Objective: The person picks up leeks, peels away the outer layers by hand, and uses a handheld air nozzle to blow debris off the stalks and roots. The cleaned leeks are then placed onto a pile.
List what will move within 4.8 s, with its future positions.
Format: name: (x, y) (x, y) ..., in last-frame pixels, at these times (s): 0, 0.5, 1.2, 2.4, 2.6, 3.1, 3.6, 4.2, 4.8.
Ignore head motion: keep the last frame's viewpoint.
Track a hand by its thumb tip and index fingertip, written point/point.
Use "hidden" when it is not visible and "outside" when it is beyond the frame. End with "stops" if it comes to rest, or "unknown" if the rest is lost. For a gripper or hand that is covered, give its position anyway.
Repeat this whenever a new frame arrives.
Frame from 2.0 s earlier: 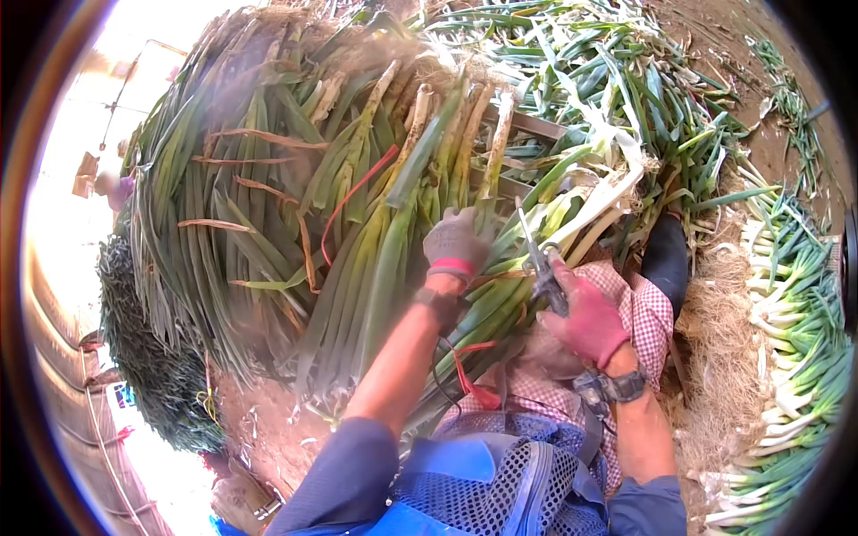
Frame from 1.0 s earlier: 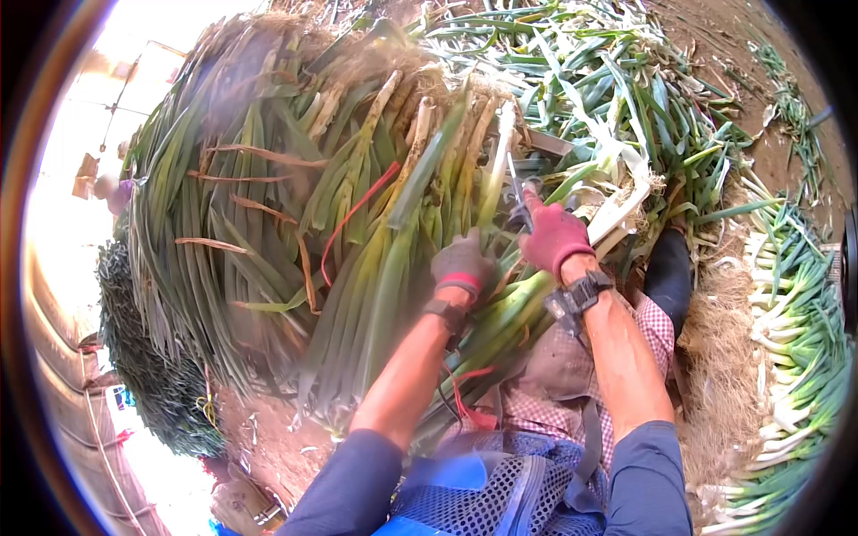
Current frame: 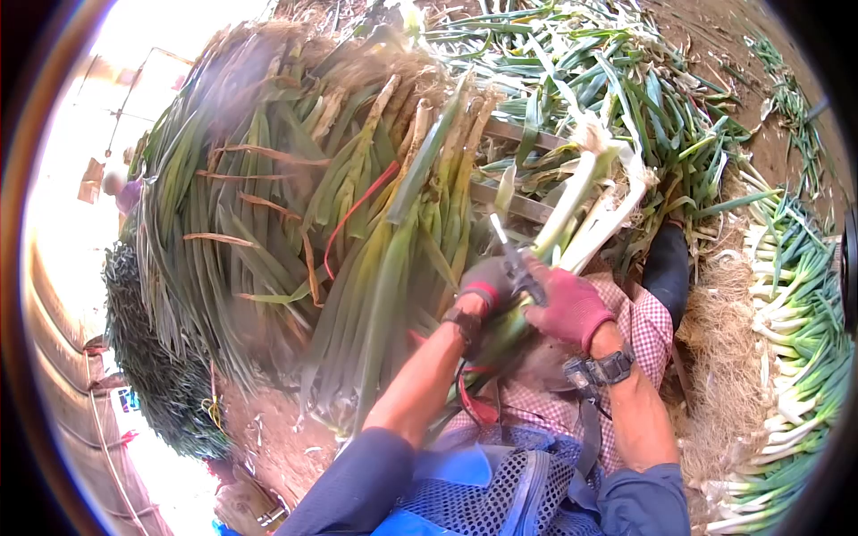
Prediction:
air nozzle gun: (519, 271) (479, 273) (495, 171) (511, 282) (502, 289) (483, 280) (464, 273) (460, 201) (494, 264)
leek: (457, 206) (457, 206) (456, 207) (521, 273) (516, 261) (516, 261) hidden hidden hidden
leek: hidden hidden hidden (393, 230) (401, 223) (414, 232) (419, 230) (424, 250) (441, 291)
left hand: (520, 282)/(508, 276) (465, 269)/(461, 256) (468, 217)/(452, 201) (504, 288)/(492, 274) (425, 216)/(401, 199) (419, 205)/(411, 197) (422, 231)/(408, 215) (427, 268)/(420, 252) (449, 305)/(441, 284)
right hand: (527, 306)/(530, 253) (492, 300)/(492, 249) (500, 194)/(504, 157) (520, 316)/(527, 259) (512, 327)/(516, 269) (494, 322)/(497, 264) (477, 305)/(478, 250) (474, 229)/(472, 185) (504, 299)/(508, 243)

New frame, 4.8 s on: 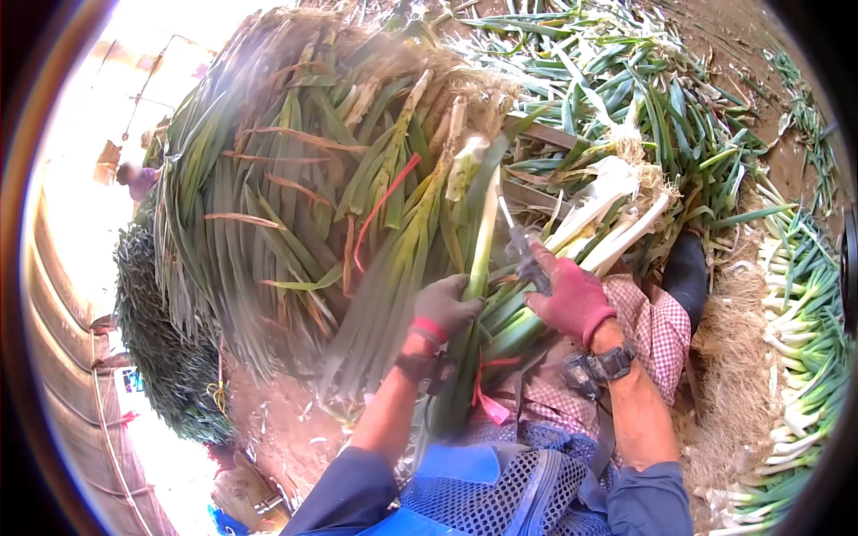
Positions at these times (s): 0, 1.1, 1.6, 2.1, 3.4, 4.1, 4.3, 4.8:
air nozzle gun: (526, 259) (456, 270) (461, 219) (474, 187) (485, 325) (479, 284) (489, 239) (513, 289)
leek: (475, 281) (522, 273) stops
leek: (421, 214) (419, 219) (422, 215) (428, 208) (434, 260) (434, 264) (436, 262) (459, 252)
left hand: (476, 298)/(468, 277) (421, 226)/(410, 210) (426, 223)/(412, 206) (433, 219)/(416, 209) (435, 278)/(419, 244) (437, 275)/(423, 244) (440, 277)/(427, 246) (467, 268)/(456, 232)
right hand: (533, 294)/(540, 239) (466, 304)/(469, 249) (465, 246)/(472, 201) (478, 211)/(485, 170) (499, 358)/(500, 301) (487, 320)/(490, 264) (492, 268)/(500, 222) (520, 322)/(527, 261)

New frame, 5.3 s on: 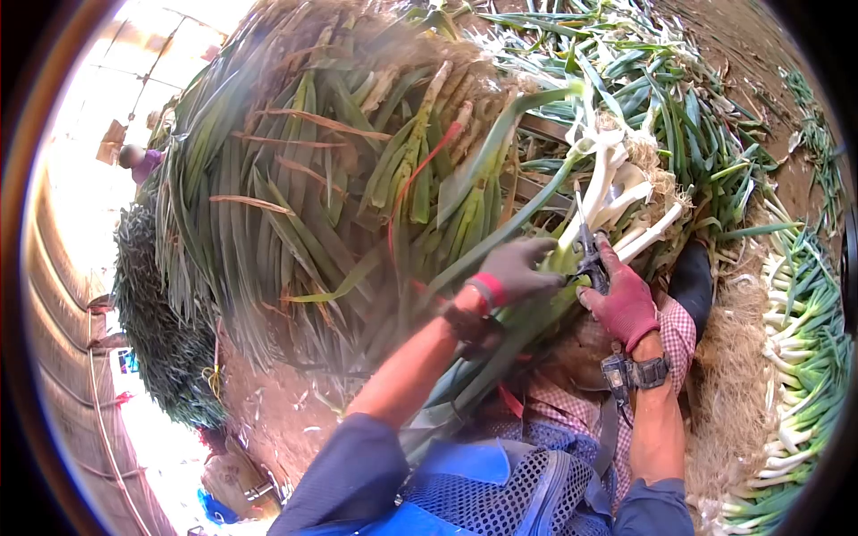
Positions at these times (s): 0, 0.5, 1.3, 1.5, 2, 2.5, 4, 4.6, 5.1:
air nozzle gun: (590, 255) (509, 262) (509, 162) (511, 164) (537, 273) (557, 269) (540, 252) (517, 212) (525, 152)
leek: (562, 251) (533, 228) (533, 228) (533, 228) (533, 228) hidden hidden hidden hidden
leek: (476, 201) (469, 208) (473, 189) (475, 189) (477, 229) (537, 265) (559, 226) hidden hidden
loose green leek leaf: hidden hidden hidden hidden hidden hidden (445, 43) (460, 33) (460, 33)
left hand: (550, 271)/(546, 237) (487, 242)/(475, 225) (482, 203)/(463, 187) (489, 203)/(464, 186) (483, 242)/(466, 230) (528, 291)/(520, 271) (421, 39)/(427, 37) (480, 208)/(473, 197) (494, 200)/(483, 179)
right hand: (583, 290)/(600, 237) (517, 287)/(525, 235) (516, 182)/(519, 146) (520, 184)/(523, 151) (542, 308)/(548, 254) (565, 302)/(574, 245) (542, 285)/(548, 236) (522, 238)/(527, 196) (527, 167)/(536, 136)

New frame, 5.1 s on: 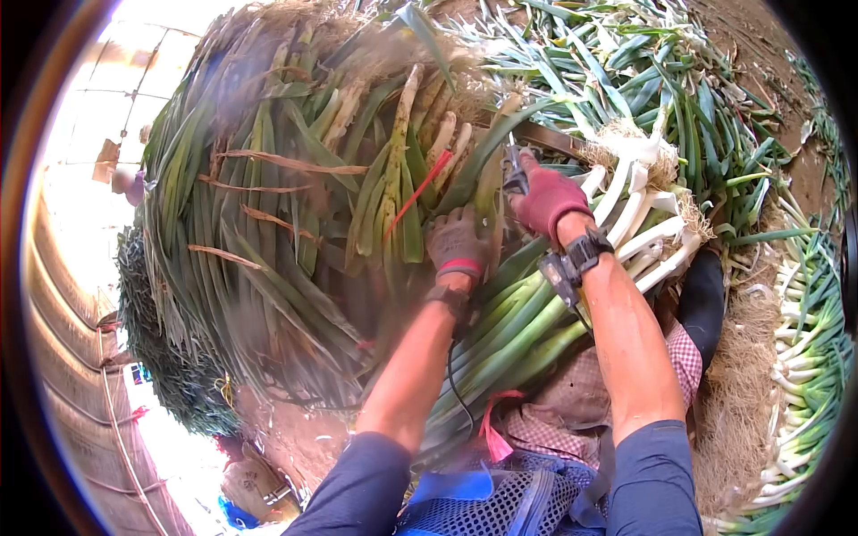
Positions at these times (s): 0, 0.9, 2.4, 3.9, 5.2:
air nozzle gun: (516, 174) (549, 278) (503, 343) (491, 318) (525, 320)
leek: (485, 221) (493, 271) (518, 285) hidden hidden
leek: hidden hidden (460, 250) (449, 269) (454, 262)
left hand: (484, 228)/(472, 203) (489, 284)/(483, 266) (458, 252)/(448, 242) (448, 271)/(444, 247) (463, 270)/(451, 263)
right hand: (519, 195)/(529, 152) (546, 316)/(563, 259) (509, 370)/(521, 307) (493, 358)/(503, 296) (524, 357)/(542, 293)

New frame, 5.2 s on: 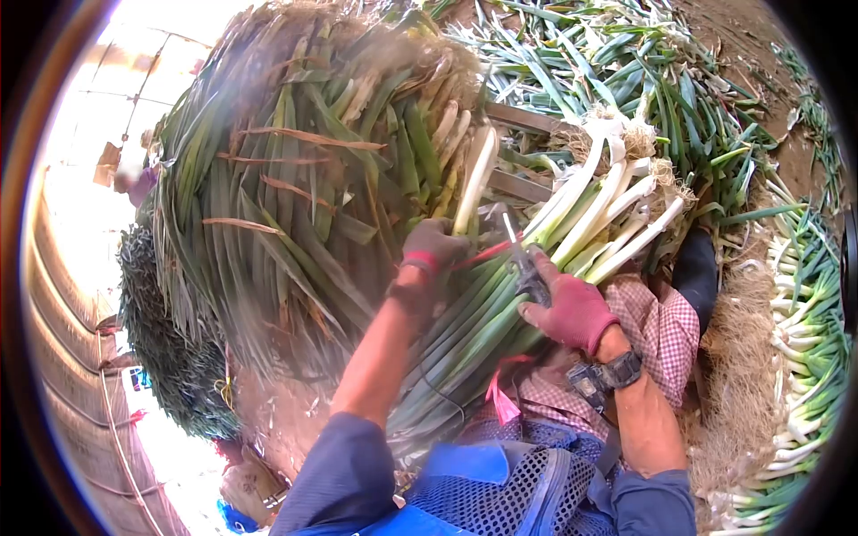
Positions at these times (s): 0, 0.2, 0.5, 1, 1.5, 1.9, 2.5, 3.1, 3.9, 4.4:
air nozzle gun: (527, 272) (531, 276) (567, 270) (517, 275) (469, 274) (476, 206) (490, 285) (490, 269) (510, 275) (504, 279)
leek: (459, 230) (448, 221) (470, 188) (515, 250) (494, 232) (494, 232) (494, 232) hidden hidden hidden
leek: hidden hidden hidden (426, 235) (424, 239) (434, 235) (440, 246) (455, 268) (467, 261) (467, 261)
left hand: (467, 237)/(456, 232) (458, 226)/(455, 223) (485, 193)/(482, 187) (514, 286)/(513, 262) (423, 245)/(419, 234) (439, 240)/(423, 226) (444, 253)/(425, 246) (458, 278)/(438, 265) (422, 231)/(408, 218) (440, 192)/(430, 164)
right hand: (528, 306)/(541, 249) (536, 312)/(547, 250) (560, 308)/(576, 243) (521, 313)/(531, 249) (475, 300)/(486, 249) (481, 232)/(493, 195) (496, 317)/(501, 261) (498, 301)/(504, 245) (510, 309)/(522, 246) (509, 316)/(518, 254)

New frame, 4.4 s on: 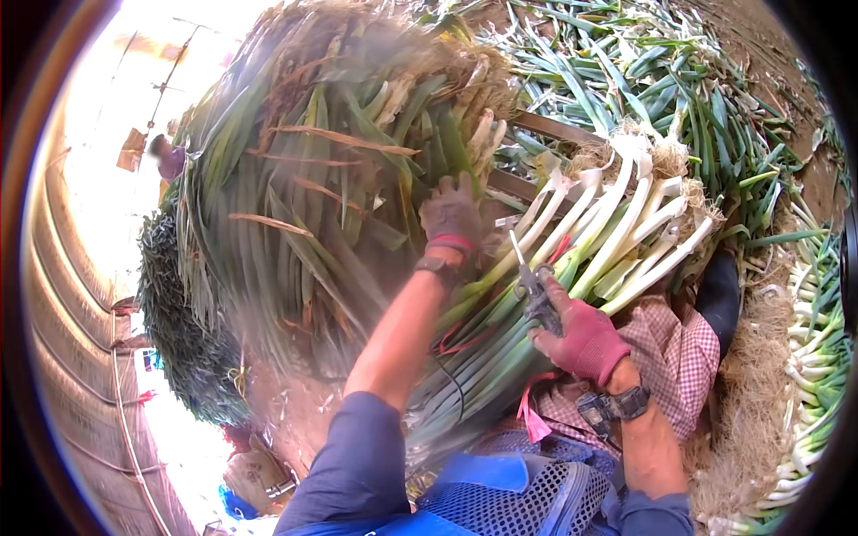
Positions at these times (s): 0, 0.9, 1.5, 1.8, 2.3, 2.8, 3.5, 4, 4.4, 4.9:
air nozzle gun: (535, 296) (573, 333) (581, 331) (585, 329) (560, 304) (561, 232) (558, 242) (582, 192) (579, 176) (590, 174)
small bunch of leeks: (465, 188) (484, 196) (512, 215) (576, 193) (518, 191) (502, 195) (513, 189) (521, 181) stops
left hand: (473, 202)/(464, 173) (500, 197)/(489, 185) (529, 214)/(515, 202) (591, 197)/(580, 191) (510, 204)/(498, 182) (483, 239)/(475, 213) (485, 223)/(475, 206) stops
right hand: (537, 334)/(550, 272) (571, 371)/(585, 311) (579, 366)/(595, 307) (583, 369)/(599, 309) (565, 333)/(578, 276) (558, 250)/(579, 210) (560, 259)/(573, 215) (582, 210)/(596, 179) (577, 193)/(591, 168) (588, 189)/(601, 169)

